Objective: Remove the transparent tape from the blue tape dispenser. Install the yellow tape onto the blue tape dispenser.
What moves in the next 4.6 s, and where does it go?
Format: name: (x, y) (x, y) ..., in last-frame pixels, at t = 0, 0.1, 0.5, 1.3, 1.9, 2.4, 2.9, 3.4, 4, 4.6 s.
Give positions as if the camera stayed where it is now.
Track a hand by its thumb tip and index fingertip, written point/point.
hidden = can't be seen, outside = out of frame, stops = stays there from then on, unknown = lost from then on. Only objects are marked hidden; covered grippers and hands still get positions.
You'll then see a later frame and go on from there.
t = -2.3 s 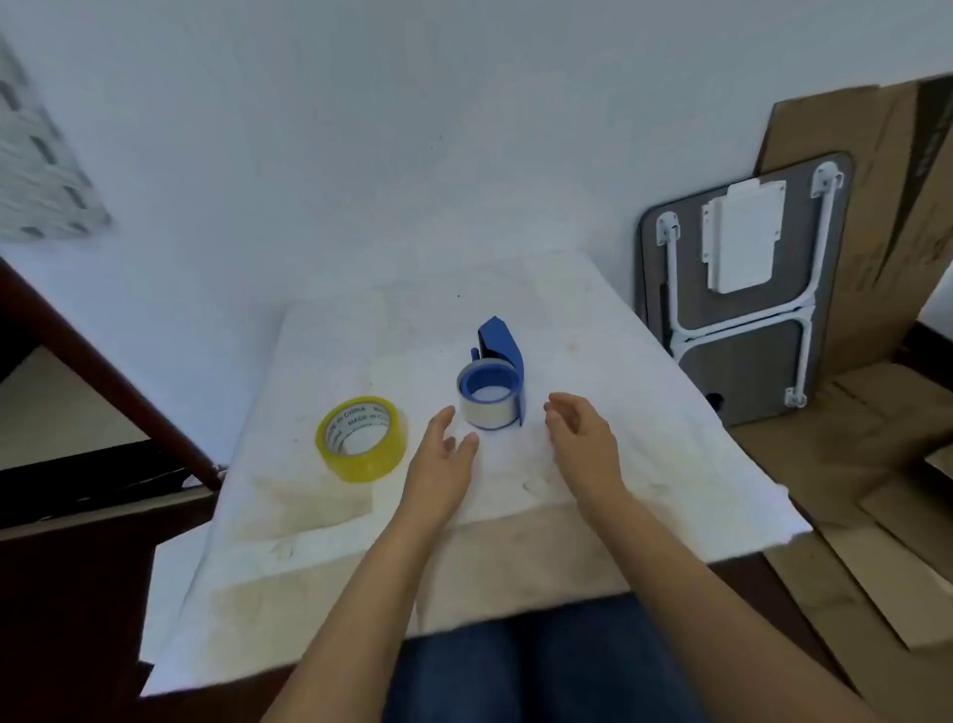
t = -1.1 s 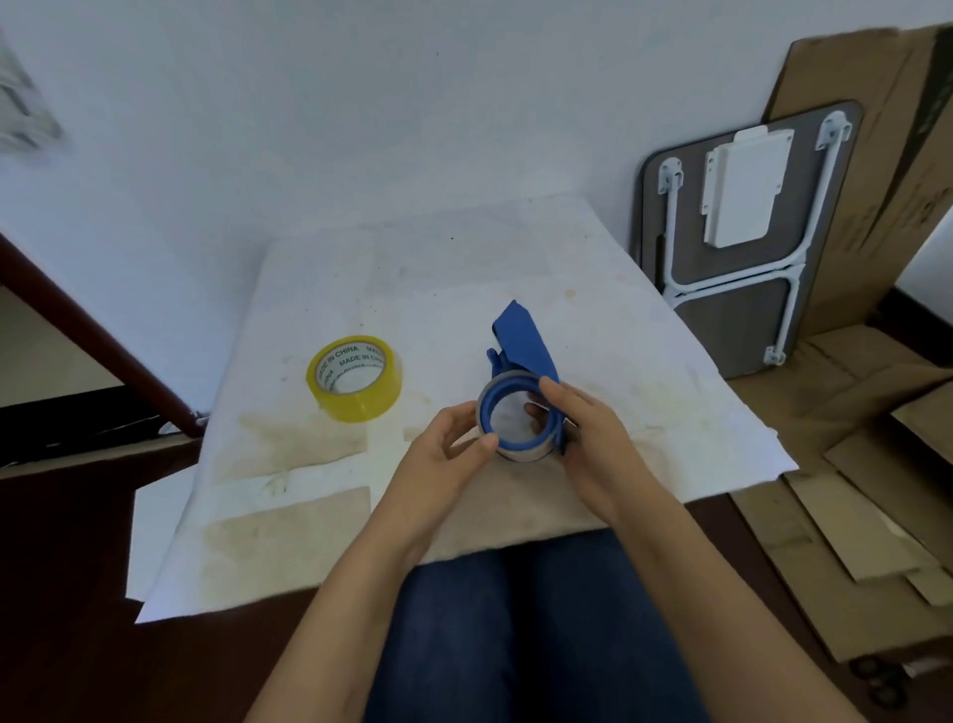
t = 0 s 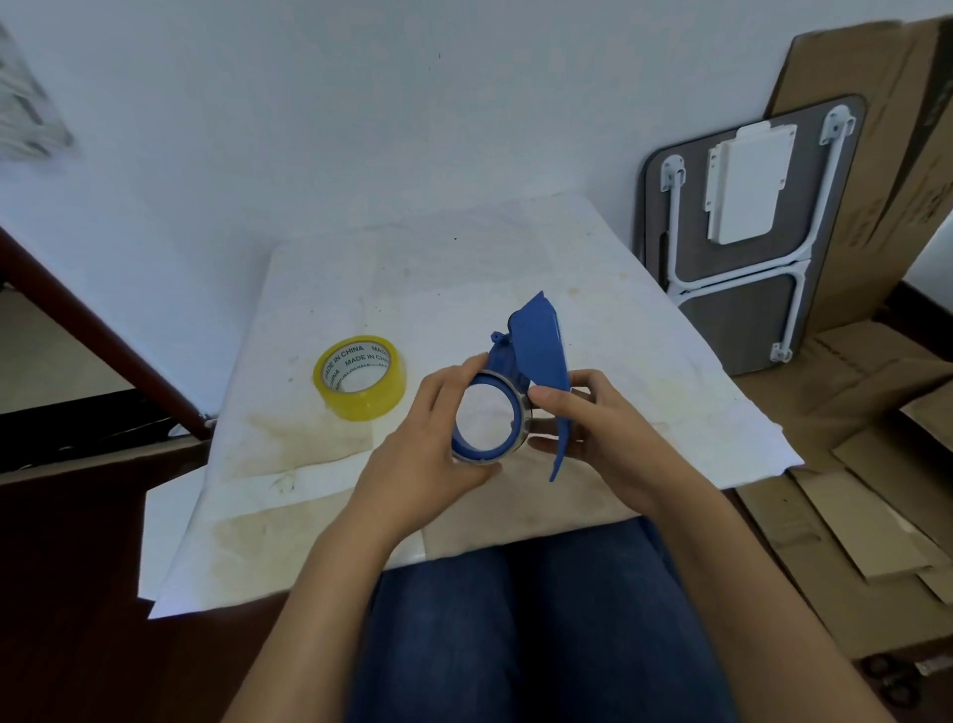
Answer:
blue tape dispenser: (527, 373) (530, 382) (534, 389) (693, 360) (644, 336) (507, 339) (489, 363) (502, 380) (515, 373) (510, 389)
transparent tape roll: (490, 419) (487, 421) (483, 417) (534, 338) (521, 333) stops
yellow tape roll: (359, 377) (359, 377) (359, 377) (359, 377) (359, 377) (361, 375) (372, 379) (428, 404) (450, 402) (444, 422)
left hand: (499, 467)/(485, 353) (488, 469)/(483, 356) (501, 453)/(458, 351) (550, 361)/(509, 296) (521, 368)/(509, 315) (386, 387)/(317, 334) (399, 416)/(338, 327) (450, 464)/(393, 345) (436, 400)/(392, 345) (411, 398)/(407, 374)
right hand: (528, 392)/(540, 377) (528, 393)/(535, 372) (525, 402)/(529, 383) (675, 354)/(706, 357) (633, 330)/(662, 323) (498, 326)/(520, 318) (488, 354)/(510, 341) (504, 382)/(521, 360) (519, 378)/(512, 372) (512, 399)/(505, 360)

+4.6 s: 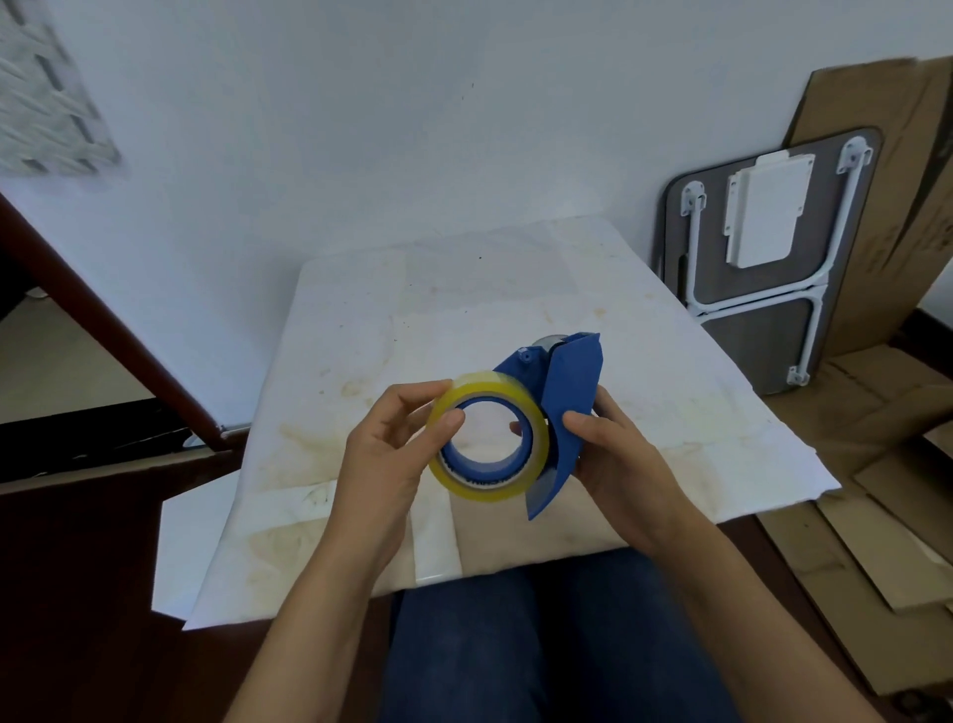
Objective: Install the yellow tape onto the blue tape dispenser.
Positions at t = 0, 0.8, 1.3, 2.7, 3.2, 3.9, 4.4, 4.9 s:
blue tape dispenser: (555, 405) (542, 405) (554, 398) (509, 374) (514, 373) (524, 373) (537, 384) (546, 404)
yellow tape roll: (487, 437) (510, 460) (531, 461) (500, 442) (506, 444) (510, 451) (523, 466) (528, 476)
left hand: (456, 412)/(453, 388) (530, 420)/(493, 371) (524, 478)/(529, 446) (521, 445)/(501, 423) (522, 461)/(510, 430) (535, 454)/(511, 427) (539, 473)/(525, 438) (537, 490)/(527, 454)
right hand: (560, 416)/(545, 377) (523, 439)/(540, 397) (543, 440)/(550, 386) (522, 404)/(515, 403) (546, 384)/(544, 383) (539, 371)/(546, 376) (566, 379)/(578, 383) (574, 367)/(577, 370)

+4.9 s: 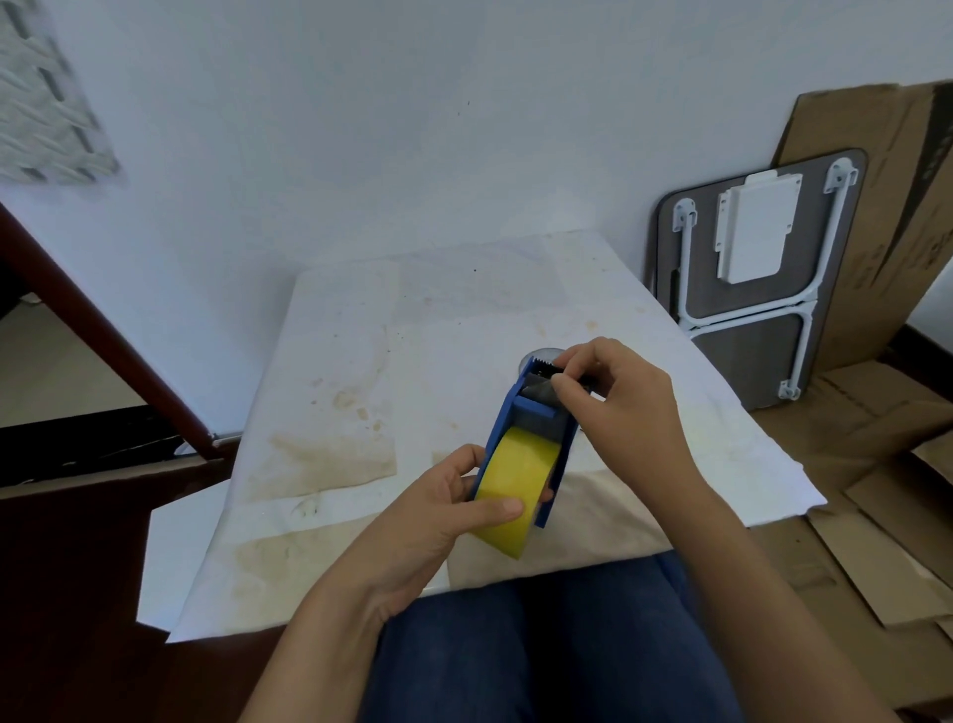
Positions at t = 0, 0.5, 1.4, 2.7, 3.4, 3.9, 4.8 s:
blue tape dispenser: (535, 417) (513, 432) (508, 440) (525, 451) (513, 435) (502, 429) (510, 418)
yellow tape roll: (515, 489) (516, 507) (513, 518) (521, 528) (495, 509) (484, 508) (481, 476)
left hand: (524, 504)/(516, 467) (541, 482)/(528, 422) (522, 477)/(498, 415) (554, 483)/(513, 414) (532, 454)/(508, 400) (500, 444)/(505, 405) (467, 370)/(476, 341)
right hand: (563, 381)/(565, 384) (532, 379)/(536, 385) (533, 365)/(543, 382) (551, 337)/(555, 358) (533, 384)/(513, 381) (539, 379)/(502, 389) (539, 389)/(491, 403)

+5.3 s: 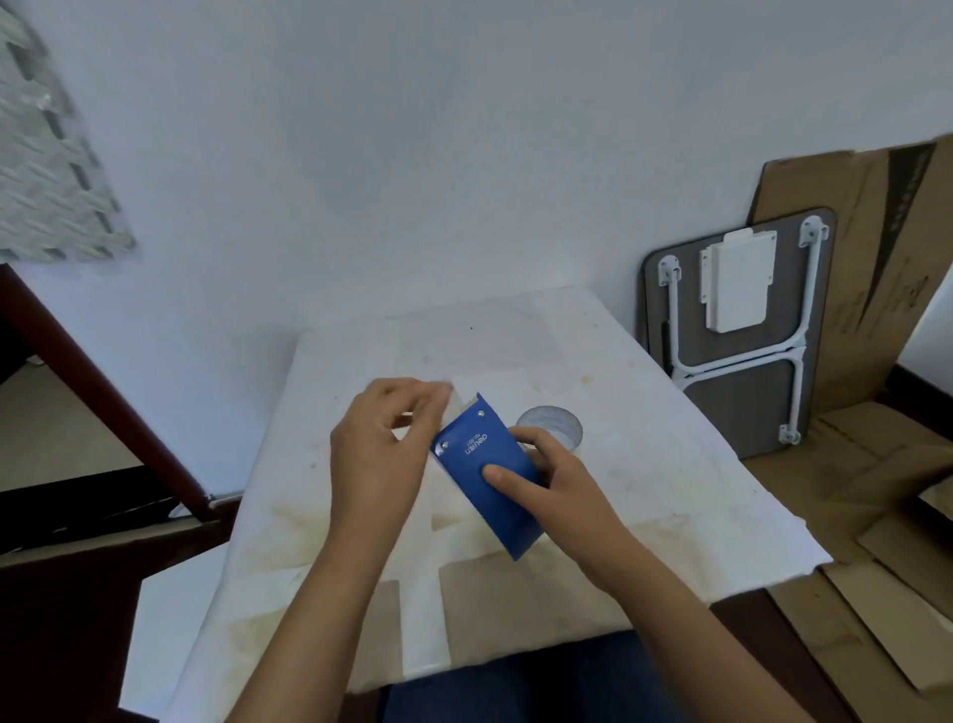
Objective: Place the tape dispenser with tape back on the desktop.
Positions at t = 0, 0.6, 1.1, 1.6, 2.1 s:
blue tape dispenser: (491, 470) (464, 426) (436, 352) (475, 363) (473, 363)
left hand: (441, 390)/(453, 387) (416, 386)/(424, 371) (403, 355)/(399, 318) (459, 384)/(451, 358) (456, 390)/(448, 360)
right hand: (486, 464)/(493, 437) (456, 427)/(475, 401) (450, 364)/(455, 339) (494, 370)/(487, 352) (488, 375)/(482, 343)

